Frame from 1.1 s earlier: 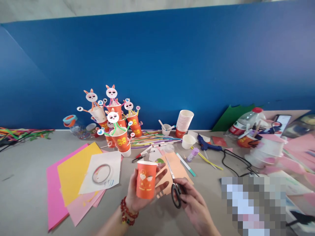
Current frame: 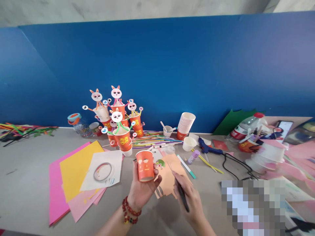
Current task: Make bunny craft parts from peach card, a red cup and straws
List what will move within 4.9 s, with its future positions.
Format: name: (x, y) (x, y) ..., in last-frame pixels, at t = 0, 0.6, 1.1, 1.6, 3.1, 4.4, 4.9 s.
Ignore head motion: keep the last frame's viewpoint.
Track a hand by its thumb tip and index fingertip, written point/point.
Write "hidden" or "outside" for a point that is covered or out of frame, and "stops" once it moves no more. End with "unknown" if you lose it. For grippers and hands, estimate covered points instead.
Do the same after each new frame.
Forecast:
black-handled scissors: (178, 186) (173, 193) (171, 195) (165, 201) (172, 195) (172, 188) (172, 188)
left hand: (138, 160)/(151, 163) (142, 155)/(151, 155) (143, 155)/(152, 155) (142, 156)/(151, 156) (142, 157)/(152, 157) (146, 162)/(157, 162) (149, 160)/(159, 162)
right hand: (177, 186)/(172, 173) (166, 188)/(163, 183) (164, 191)/(159, 179) (158, 188)/(154, 179) (163, 186)/(154, 184) (166, 180)/(158, 176) (164, 180)/(163, 185)

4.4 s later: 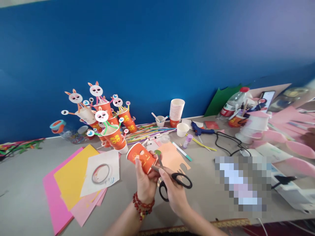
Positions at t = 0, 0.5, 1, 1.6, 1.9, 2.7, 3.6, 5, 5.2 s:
black-handled scissors: (167, 176) (167, 176) (169, 177) (168, 172) (170, 179) (168, 180) (171, 176) (185, 175) (184, 175)
left hand: (139, 156)/(150, 154) (142, 154)/(153, 153) (139, 157)/(148, 152) (144, 165)/(153, 160) (139, 160)/(152, 157) (140, 157)/(151, 153) (144, 161)/(151, 156) (141, 164)/(148, 157) (140, 163)/(148, 157)
right hand: (161, 169)/(153, 167) (159, 170)/(159, 175) (160, 170)/(160, 175) (162, 166)/(160, 176) (160, 172)/(161, 178) (158, 171)/(158, 177) (160, 170)/(161, 179) (178, 171)/(173, 167) (178, 171)/(172, 165)

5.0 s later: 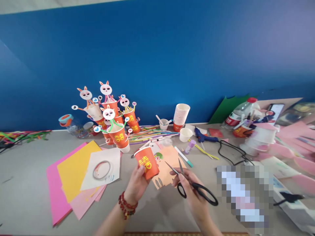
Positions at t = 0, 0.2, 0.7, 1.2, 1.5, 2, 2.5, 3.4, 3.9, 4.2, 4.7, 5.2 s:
red paper cup with gold print: (147, 163) (147, 163) (145, 167) (154, 168) (155, 173) (153, 167) (159, 174) (156, 171) (156, 171) (156, 171) (155, 170) (154, 165)
black-handled scissors: (187, 180) (186, 180) (188, 182) (188, 180) (183, 175) (179, 163) (175, 170) (176, 189) stops
left hand: (144, 164)/(150, 159) (142, 162)/(151, 158) (138, 163)/(152, 162) (160, 176)/(148, 154) (150, 166)/(149, 156) (147, 159)/(155, 157) (158, 173)/(154, 158) (154, 168)/(156, 170) stops
right hand: (180, 175)/(175, 171) (180, 175)/(174, 169) (180, 174)/(174, 165) (179, 170)/(173, 162) (171, 164)/(166, 157) (166, 156)/(166, 149) (164, 163)/(162, 157) (167, 180)/(160, 176) (165, 179)/(160, 177) (166, 178)/(161, 177) (165, 177)/(161, 177) (164, 177)/(158, 175)

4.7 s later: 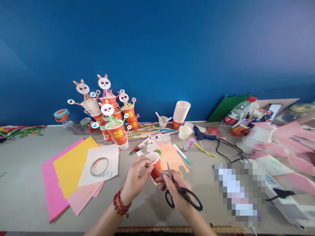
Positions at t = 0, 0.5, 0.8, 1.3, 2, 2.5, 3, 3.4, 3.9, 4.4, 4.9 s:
red paper cup with gold print: (155, 167) (154, 163) (153, 165) (155, 170) (155, 172) (154, 174) (151, 173) (150, 174) (148, 169) (148, 171) (148, 173)
black-handled scissors: (175, 186) (175, 186) (173, 189) (170, 194) (167, 193) (164, 195) (166, 197) (166, 200) (167, 189) (169, 193) (168, 203)
left hand: (152, 165)/(154, 168) (152, 167)/(155, 168) (150, 172)/(151, 172) (149, 175)/(150, 174) (147, 179)/(149, 177) (147, 182)/(148, 181) (147, 183)/(148, 183) (145, 184)/(148, 182) (144, 183)/(147, 176) stops
right hand: (165, 174)/(160, 174) (163, 174)/(157, 172) (160, 179)/(155, 179) (157, 180)/(153, 184) (156, 182)/(152, 186) (155, 184)/(154, 194) (154, 184)/(150, 189) (154, 186)/(151, 193) (158, 178)/(152, 184) (155, 181)/(150, 187) (155, 185)/(151, 189)

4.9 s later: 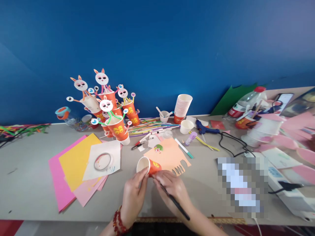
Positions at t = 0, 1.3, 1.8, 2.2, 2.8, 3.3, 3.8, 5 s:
black-handled scissors: (169, 195) (170, 189) (169, 181) (170, 188) (170, 188) (169, 185) (170, 199) (170, 191)
right hand: (156, 179)/(152, 182) (156, 175)/(152, 181) (161, 169)/(155, 178) (156, 174)/(154, 181) (156, 176)/(152, 182) (159, 173)/(154, 180) (156, 181)/(152, 185) (157, 178)/(156, 186)

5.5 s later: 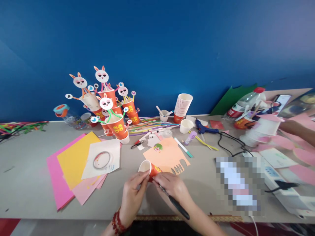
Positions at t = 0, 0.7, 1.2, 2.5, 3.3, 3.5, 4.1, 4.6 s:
red paper cup with gold print: (150, 170) (148, 166) (148, 166) (155, 167) (149, 169) (149, 170) (149, 167) (151, 169)
black-handled scissors: (168, 196) (171, 190) (171, 186) (171, 191) (173, 187) (174, 194) (172, 187) (173, 202)
left hand: (148, 178)/(152, 173) (146, 180)/(152, 172) (146, 180)/(152, 172) (148, 173)/(148, 171) (146, 182)/(153, 179) (146, 182)/(152, 180) stops

